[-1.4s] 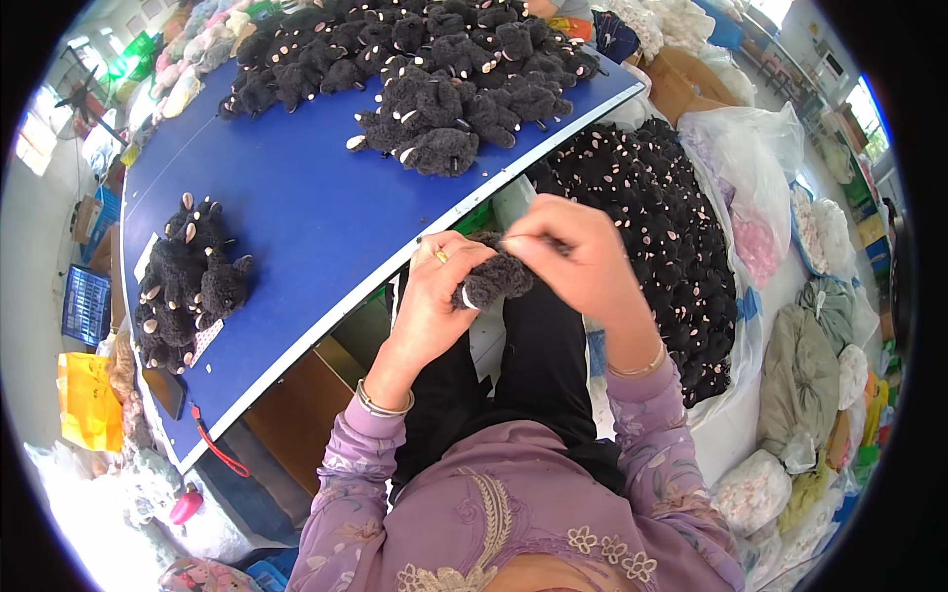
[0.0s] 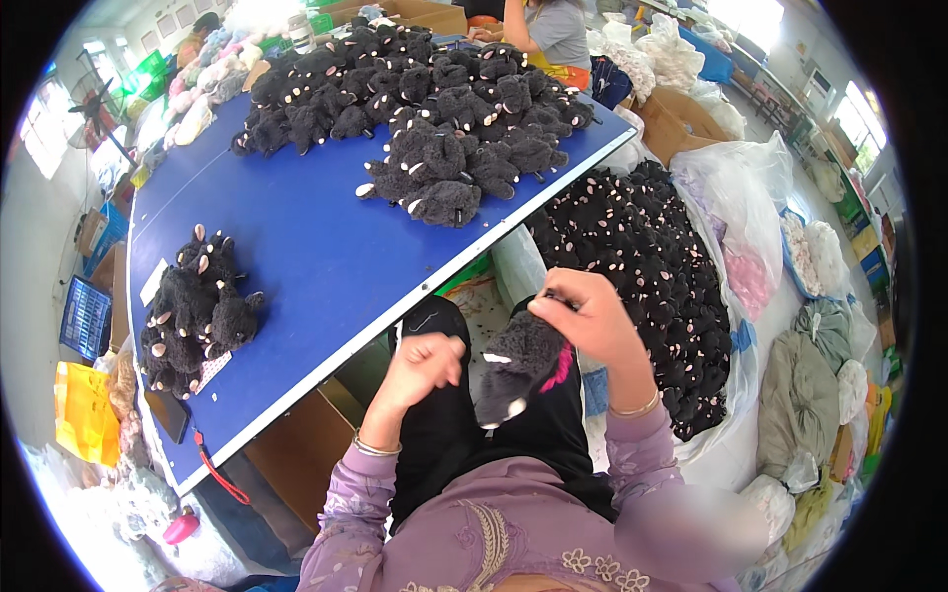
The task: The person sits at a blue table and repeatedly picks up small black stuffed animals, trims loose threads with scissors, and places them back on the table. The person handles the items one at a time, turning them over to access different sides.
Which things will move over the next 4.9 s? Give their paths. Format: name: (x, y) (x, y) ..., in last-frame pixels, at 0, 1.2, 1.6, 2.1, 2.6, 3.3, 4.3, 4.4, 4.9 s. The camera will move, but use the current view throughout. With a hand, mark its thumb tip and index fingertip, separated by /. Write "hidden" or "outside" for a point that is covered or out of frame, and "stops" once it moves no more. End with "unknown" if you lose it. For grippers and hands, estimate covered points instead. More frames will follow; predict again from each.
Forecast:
small black stuffed animal: (518, 363) (510, 363) (508, 372) (505, 375) (433, 322) stops
thread snips with pink handle: (560, 302) (547, 302) (533, 299) (530, 299) (499, 338) (491, 350) (497, 339) (495, 341) (499, 360)
left hand: (460, 355)/(463, 367) (511, 398)/(514, 386) (512, 423)/(519, 407) (511, 423)/(518, 408) (456, 341)/(448, 317) (432, 319)/(437, 298) (432, 318)/(431, 293) stops
right hand: (546, 311)/(558, 320) (520, 294)/(538, 309) (506, 293)/(524, 309) (502, 295)/(514, 309) (472, 342)/(474, 327) (464, 349)/(466, 332) (467, 341)/(477, 325) (467, 342)/(476, 329) (479, 366)/(490, 352)

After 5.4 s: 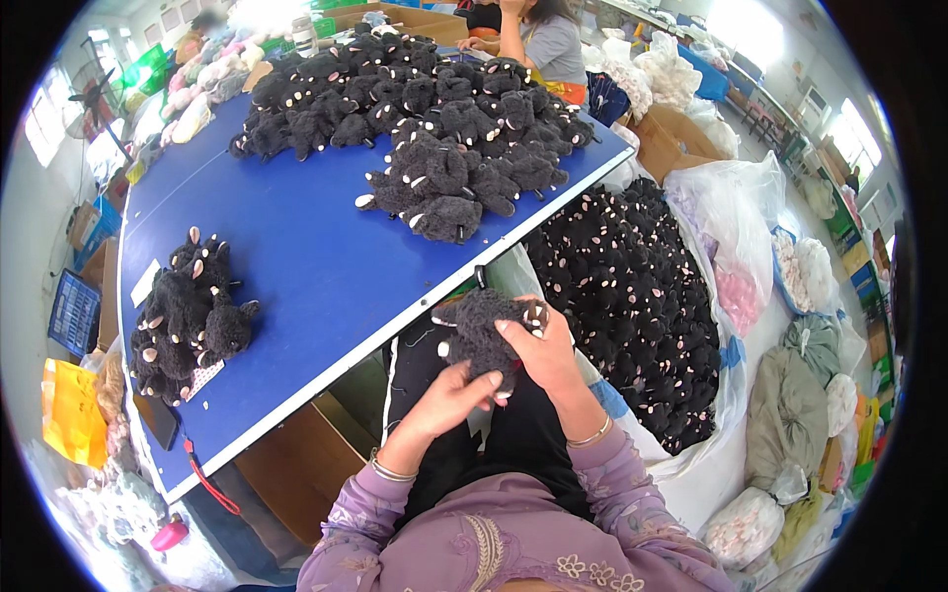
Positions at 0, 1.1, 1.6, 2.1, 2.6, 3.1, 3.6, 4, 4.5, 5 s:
small black stuffed animal: (483, 333) (534, 309) (533, 308) (534, 300) (512, 364) (482, 337) (458, 345) (466, 350) (477, 353) (476, 353)
thread snips with pink handle: (535, 321) (586, 311) (586, 310) (590, 295) (534, 311) (528, 327) (533, 335) (545, 343) (546, 330) (541, 337)
left hand: (492, 374)/(500, 376) (500, 357)/(492, 338) (498, 349)/(487, 329) (492, 351)/(495, 332) (501, 353)/(505, 322) (460, 311)/(465, 298) (436, 307)/(444, 300) (451, 319)/(457, 311) (468, 334)/(472, 326) (463, 328)/(469, 320)
right hand: (500, 325)/(503, 313) (560, 298)/(559, 289) (562, 297)/(558, 287) (565, 282)/(557, 275) (507, 322)/(509, 314) (507, 337)/(514, 326) (510, 338)/(509, 331) (518, 338)/(516, 335) (523, 328)/(518, 332) (509, 345)/(505, 338)

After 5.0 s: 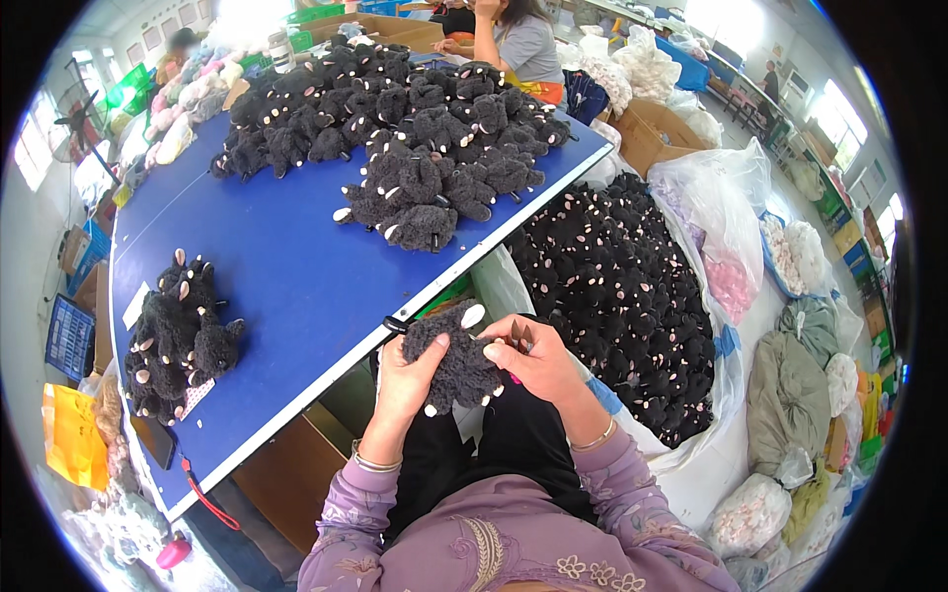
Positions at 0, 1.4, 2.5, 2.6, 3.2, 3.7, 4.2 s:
small black stuffed animal: (456, 361) (435, 344) (436, 328) (432, 326) (439, 329) (434, 332) (436, 290)
thread snips with pink handle: (520, 342) (561, 328) (494, 356) (491, 355) (513, 350) (511, 361) (517, 325)
left hand: (443, 337)/(448, 328) (405, 314)/(419, 307) (395, 319)/(410, 299) (391, 319)/(405, 298) (406, 321)/(416, 303) (396, 313)/(412, 298) (394, 271)/(421, 257)
right hand: (488, 352)/(484, 344) (531, 326)/(521, 323) (466, 366)/(465, 346) (464, 370)/(462, 351) (483, 350)/(487, 341) (476, 371)/(491, 369) (475, 341)/(493, 311)

